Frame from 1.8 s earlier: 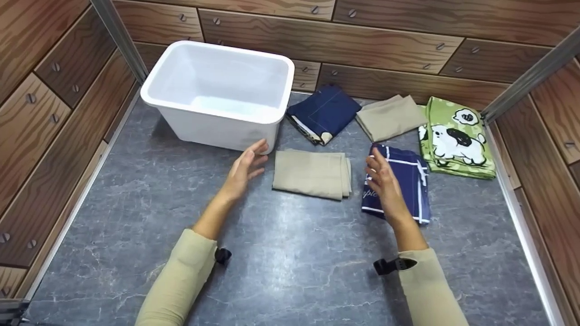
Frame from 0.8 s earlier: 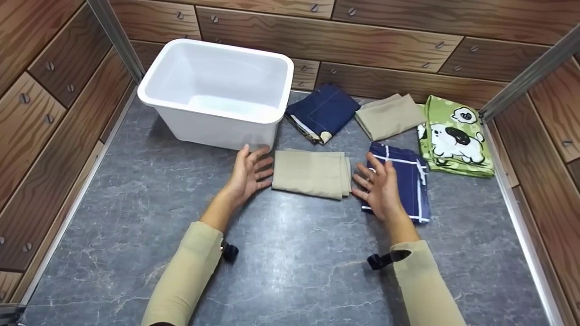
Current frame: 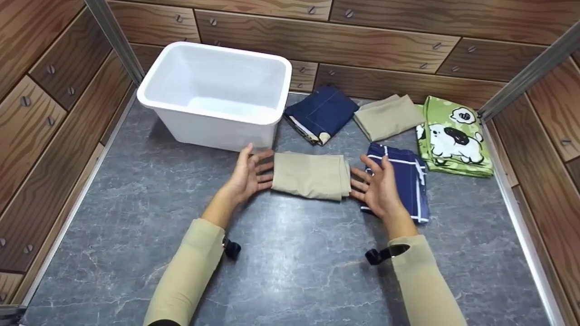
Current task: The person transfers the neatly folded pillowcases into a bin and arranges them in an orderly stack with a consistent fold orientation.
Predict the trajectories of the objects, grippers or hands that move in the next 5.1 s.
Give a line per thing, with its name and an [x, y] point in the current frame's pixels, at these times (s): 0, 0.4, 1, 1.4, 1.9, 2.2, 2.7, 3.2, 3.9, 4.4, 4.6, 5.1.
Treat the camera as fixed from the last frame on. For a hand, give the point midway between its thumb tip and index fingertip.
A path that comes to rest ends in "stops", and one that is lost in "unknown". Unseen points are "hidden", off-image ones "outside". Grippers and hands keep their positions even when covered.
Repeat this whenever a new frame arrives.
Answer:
left hand: [272, 154] [278, 156] [280, 157] [280, 158] [281, 160] [281, 159] [282, 160] [281, 161] [282, 160] [282, 160] [285, 161] [293, 168]
right hand: [378, 161] [376, 163] [373, 158] [375, 160] [370, 162] [369, 160] [368, 166] [368, 166] [366, 165] [356, 167] [350, 170] [346, 179]

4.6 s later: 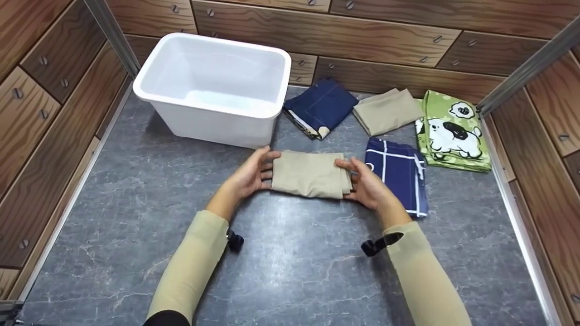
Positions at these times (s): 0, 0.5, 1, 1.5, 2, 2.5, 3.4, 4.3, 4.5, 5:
folded beige pillowcase: [311, 174] [311, 173] [309, 174] [312, 168] [315, 162] [316, 154] [300, 127] [276, 104] [268, 99] [254, 91]
left hand: [284, 156] [292, 162] [293, 167] [292, 160] [293, 153] [291, 144] [273, 117] [248, 97] [241, 93] [228, 85]
right hand: [350, 164] [345, 173] [345, 177] [349, 171] [355, 165] [358, 158] [346, 131] [324, 109] [316, 105] [301, 95]

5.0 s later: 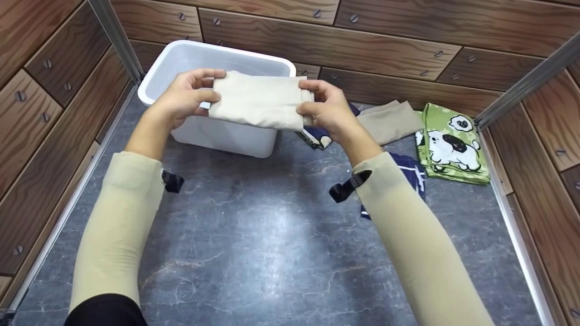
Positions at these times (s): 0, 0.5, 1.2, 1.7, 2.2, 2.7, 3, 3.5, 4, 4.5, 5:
folded beige pillowcase: [260, 101] [249, 95] [235, 85] [228, 82] [225, 88] [225, 88] [224, 88] [223, 89] [223, 91] [225, 98] [237, 116]
left hand: [234, 94] [226, 89] [214, 76] [208, 74] [207, 78] [208, 79] [207, 78] [205, 79] [208, 81] [209, 81] [209, 76]
right hand: [306, 106] [296, 101] [281, 95] [273, 91] [270, 96] [270, 98] [270, 98] [267, 98] [267, 99] [266, 98] [268, 92]

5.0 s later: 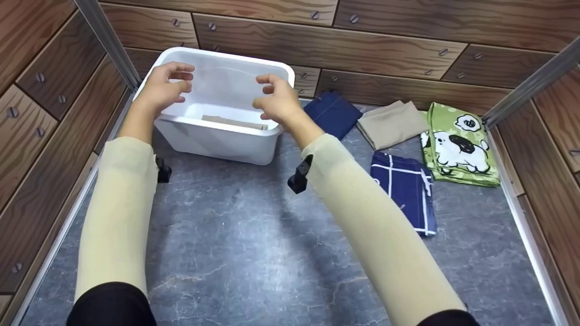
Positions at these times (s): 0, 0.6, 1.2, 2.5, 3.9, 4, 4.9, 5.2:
folded navy pillowcase with white lines: [402, 192] [402, 192] [402, 192] [402, 192] [389, 199] [388, 198] [378, 195] [377, 196]
left hand: [205, 84] [247, 98] [303, 165] [355, 208] [367, 213] [365, 211] [350, 202] [350, 200]
right hand: [266, 99] [337, 114] [396, 158] [436, 207] [418, 209] [416, 210] [402, 211] [399, 212]

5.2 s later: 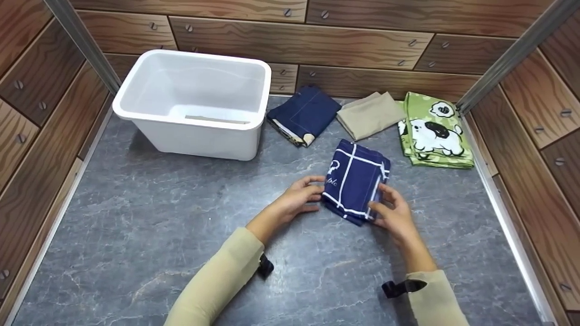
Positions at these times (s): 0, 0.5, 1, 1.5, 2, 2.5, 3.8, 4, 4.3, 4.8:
folded navy pillowcase with white lines: [355, 181] [348, 179] [346, 179] [344, 177] [337, 179] stops
left hand: [332, 188] [319, 178] [309, 185] [309, 183] [301, 174] [294, 167] [296, 165] stops
right hand: [380, 197] [369, 202] [388, 176] [386, 168] [381, 184] [375, 195] [388, 171] stops

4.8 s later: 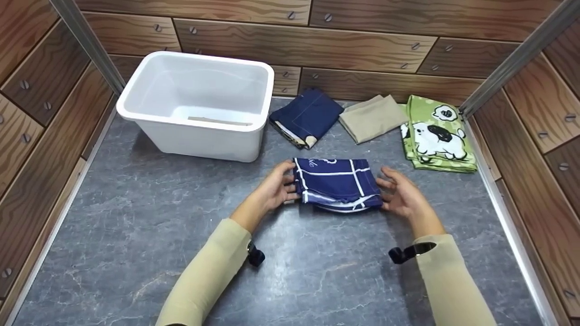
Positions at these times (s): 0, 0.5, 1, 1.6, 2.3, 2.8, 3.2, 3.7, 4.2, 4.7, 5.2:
folded navy pillowcase with white lines: [335, 184] [336, 184] [335, 185] [333, 187] [333, 186] [333, 186] [333, 186] [334, 185] [337, 179] [337, 171] [338, 160]
left hand: [302, 168] [299, 169] [307, 168] [308, 165] [310, 177] [310, 178] [309, 181] [310, 179] [310, 172] [310, 164] [308, 153]
right hand: [387, 172] [383, 174] [380, 170] [374, 172] [369, 182] [369, 184] [369, 185] [370, 185] [375, 179] [377, 171] [378, 162]

